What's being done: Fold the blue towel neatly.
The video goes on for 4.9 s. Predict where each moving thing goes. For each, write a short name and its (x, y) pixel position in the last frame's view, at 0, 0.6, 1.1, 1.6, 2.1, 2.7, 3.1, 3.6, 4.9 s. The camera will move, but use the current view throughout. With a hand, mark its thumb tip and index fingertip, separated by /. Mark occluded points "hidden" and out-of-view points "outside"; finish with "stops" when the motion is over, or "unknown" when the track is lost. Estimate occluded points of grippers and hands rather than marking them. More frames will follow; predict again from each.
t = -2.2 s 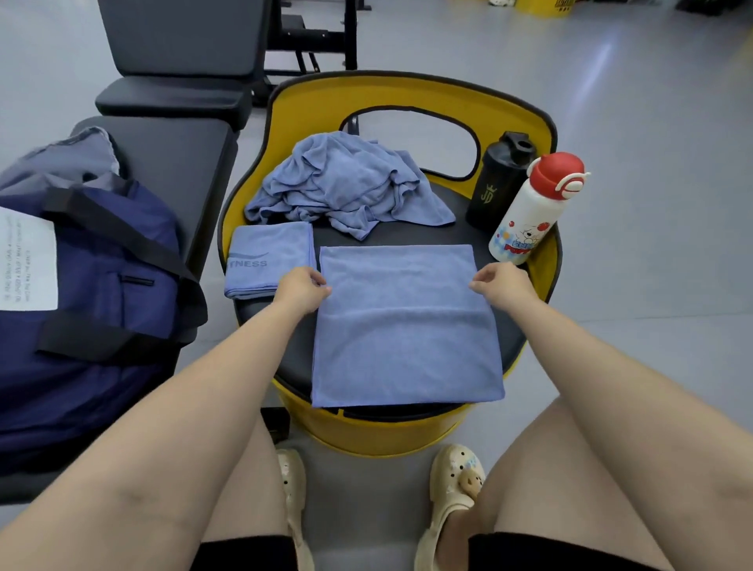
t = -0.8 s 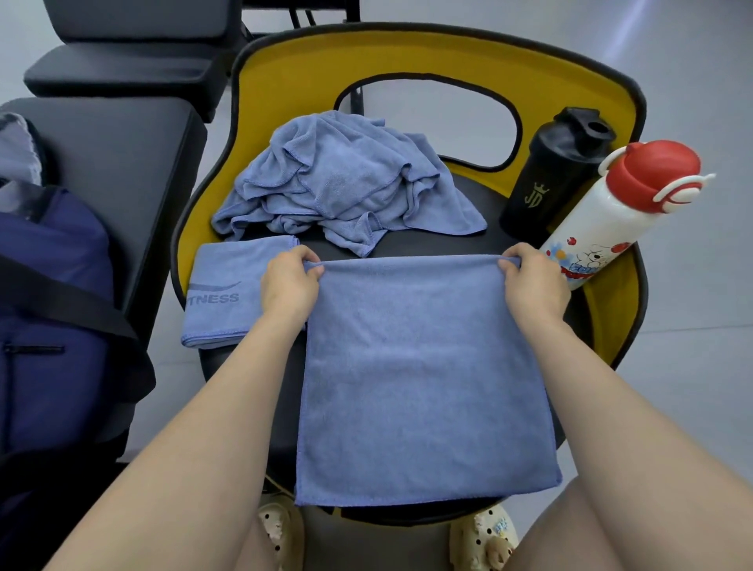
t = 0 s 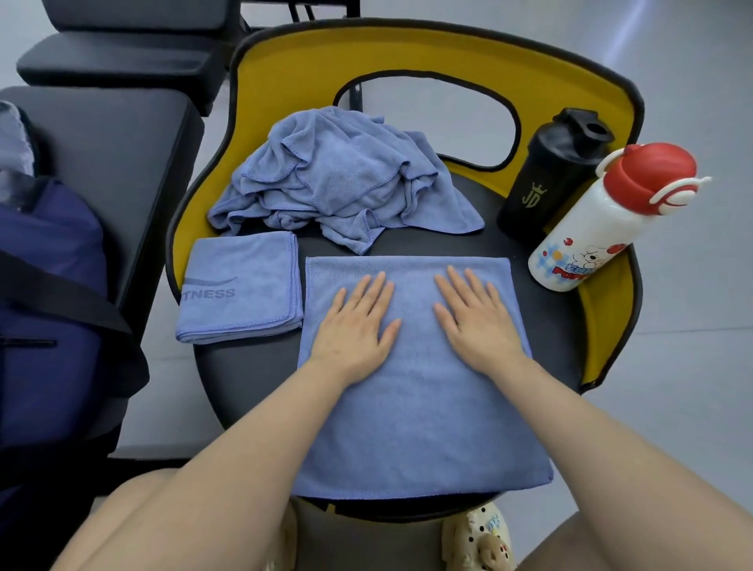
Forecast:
blue microfiber towel: (418, 377) (417, 373) (413, 372) (415, 351) (419, 375) (420, 406) (420, 412) (421, 406) (402, 390)
left hand: (395, 315)/(389, 276) (368, 285)/(361, 254) (326, 259)/(332, 255) (326, 235)/(331, 232) (312, 296)/(328, 289) (301, 424)/(318, 420) (320, 461)/(326, 456) (387, 420)/(382, 364) (311, 364)/(295, 327)
right hand: (439, 303)/(441, 271) (447, 287)/(456, 257) (470, 261)/(467, 246) (483, 234)/(484, 232) (521, 293)/(506, 288) (536, 418)/(515, 397) (529, 452)/(511, 439) (464, 414)/(474, 364) (481, 368)/(500, 331)

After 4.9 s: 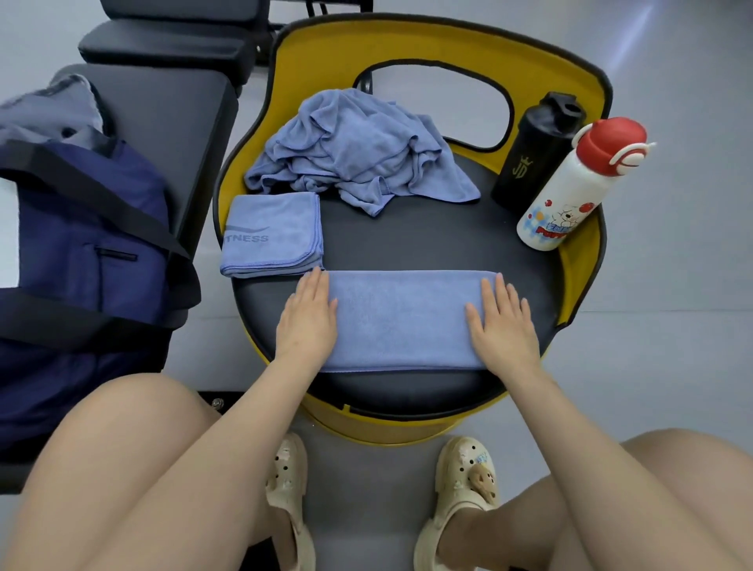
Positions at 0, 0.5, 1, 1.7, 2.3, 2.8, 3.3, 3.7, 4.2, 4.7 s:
blue microfiber towel: (406, 320) (396, 320) (368, 314) (422, 300) (432, 314) (426, 318) (421, 318) (427, 321) (353, 256) (272, 213)
left hand: (333, 294)/(319, 266) (329, 298)/(316, 310) (340, 256)/(334, 253) (435, 336)/(412, 271) (387, 340)/(407, 290) (401, 308)/(400, 272) (402, 308)/(392, 276) (400, 309)/(388, 306) (317, 247)/(315, 244) (229, 207)/(222, 191)
right hand: (473, 304)/(490, 278) (410, 311)/(425, 277) (379, 309)/(392, 280) (436, 290)/(435, 305) (470, 304)/(468, 327) (452, 301)/(457, 282) (444, 303)/(459, 278) (450, 311)/(465, 315) (385, 249)/(389, 240) (303, 209)/(304, 206)

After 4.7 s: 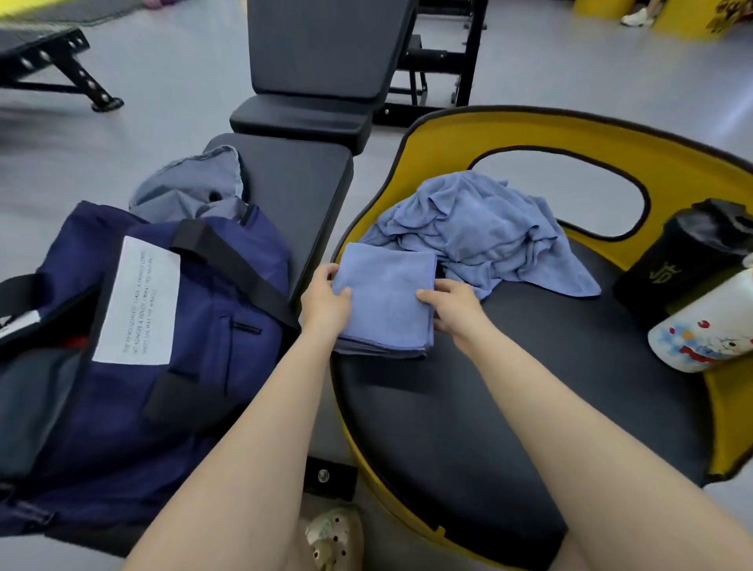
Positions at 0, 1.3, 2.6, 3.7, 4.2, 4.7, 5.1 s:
blue microfiber towel: (385, 294) (362, 298) (373, 299) stops
blue microfiber towel: (482, 230) (482, 230) (487, 219) (504, 259) (519, 296) (531, 355) (520, 353)
left hand: (345, 285)/(340, 266) (417, 283)/(415, 256) (434, 271)/(436, 243) (513, 338)/(511, 328) (492, 361)/(482, 356) (501, 444)/(486, 447) (473, 349)/(474, 327)
right hand: (415, 293)/(415, 288) (466, 267)/(474, 258) (482, 249)/(481, 241) (605, 320)/(602, 319) (636, 389)/(630, 395) (630, 480)/(633, 493) (598, 377)/(593, 363)

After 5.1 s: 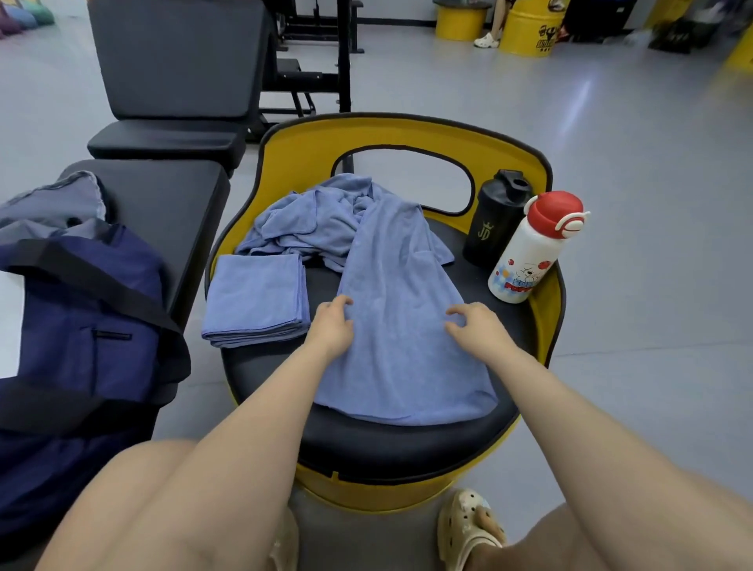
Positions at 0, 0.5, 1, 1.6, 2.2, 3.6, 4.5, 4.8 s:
blue microfiber towel: (398, 318) (395, 321) (401, 358) (396, 361) (406, 351) (398, 328) (392, 260) (390, 232)
left hand: (347, 317)/(349, 300) (334, 322)/(349, 297) (347, 345)/(339, 341) (362, 334)/(356, 336) (351, 310)/(357, 300) (325, 184)/(333, 184) (307, 75)/(318, 66) (303, 18)/(312, 18)
right hand: (447, 319)/(446, 310) (449, 330)/(439, 313) (447, 332)/(454, 336) (425, 340)/(422, 351) (460, 295)/(458, 294) (472, 192)/(462, 202) (487, 78)/(479, 95) (498, 31)/(491, 50)

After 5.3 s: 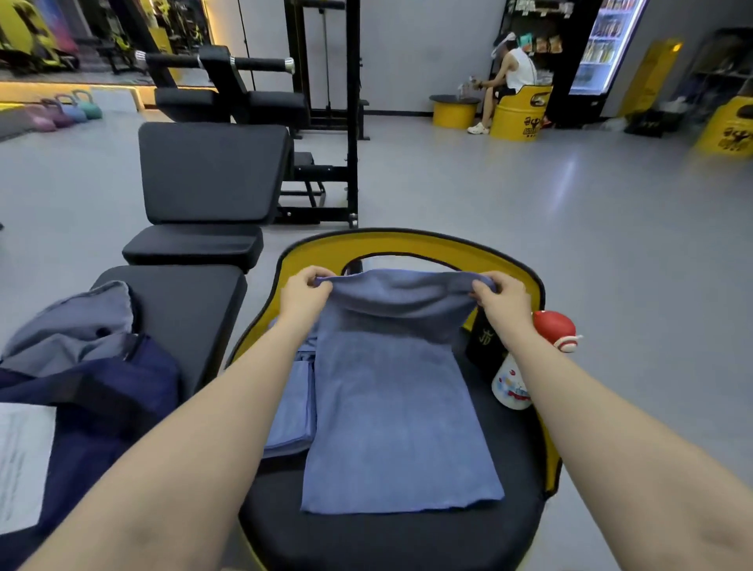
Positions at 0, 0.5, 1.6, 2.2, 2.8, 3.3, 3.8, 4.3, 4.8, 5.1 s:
blue microfiber towel: (398, 389) (402, 429) (407, 457) (409, 477) (406, 475) (406, 478) (414, 475) (413, 472) (416, 471) (416, 485)
left hand: (325, 285)/(336, 280) (329, 422)/(340, 419) (319, 532)/(330, 520) (334, 459)/(328, 451) (336, 415)/(347, 379) (375, 414)/(375, 382) (371, 417)/(365, 388) (396, 467)/(387, 426) (399, 487)/(403, 449) (403, 541)/(413, 491)
right hand: (475, 283)/(468, 286) (488, 404)/(479, 402) (510, 517)/(497, 500) (454, 466)/(456, 458) (390, 418)/(389, 389) (400, 405)/(400, 380) (450, 407)/(460, 384) (425, 456)/(423, 424) (442, 479)/(436, 443) (444, 538)/(423, 491)

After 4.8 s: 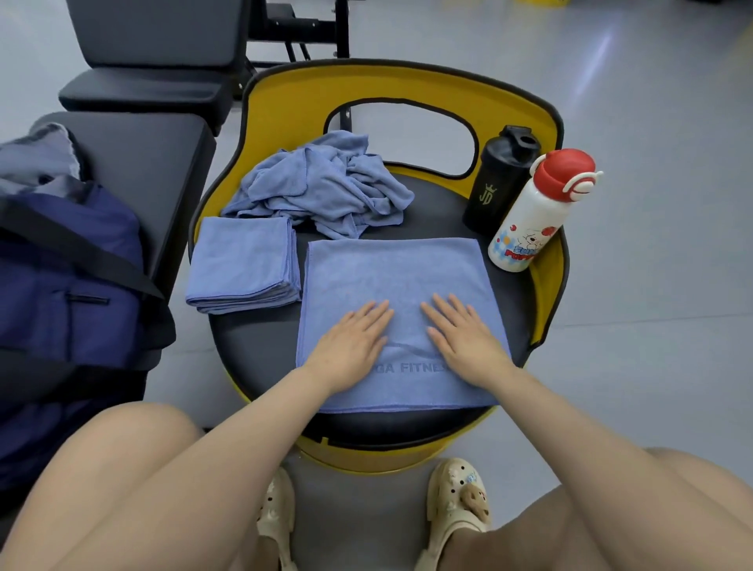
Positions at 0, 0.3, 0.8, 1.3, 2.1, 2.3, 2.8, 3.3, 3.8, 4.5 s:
blue microfiber towel: (402, 321) (401, 329) (401, 326) (400, 330) (398, 332) (398, 331) (405, 329) (401, 336) (402, 340) (398, 314)
left hand: (384, 333)/(389, 301) (385, 374)/(398, 337) (358, 342)/(370, 315) (336, 344)/(348, 314) (351, 339)/(355, 307) (367, 353)/(370, 315) (364, 325)/(371, 297) (334, 266)/(348, 235) (319, 252)/(323, 249) (308, 236)/(325, 231)
right hand: (429, 328)/(424, 298) (426, 373)/(408, 337) (379, 373)/(360, 337) (356, 397)/(330, 369) (404, 367)/(394, 326) (435, 356)/(438, 322) (445, 323)/(448, 287) (425, 256)/(429, 231) (457, 249)/(451, 243) (470, 237)/(465, 233)

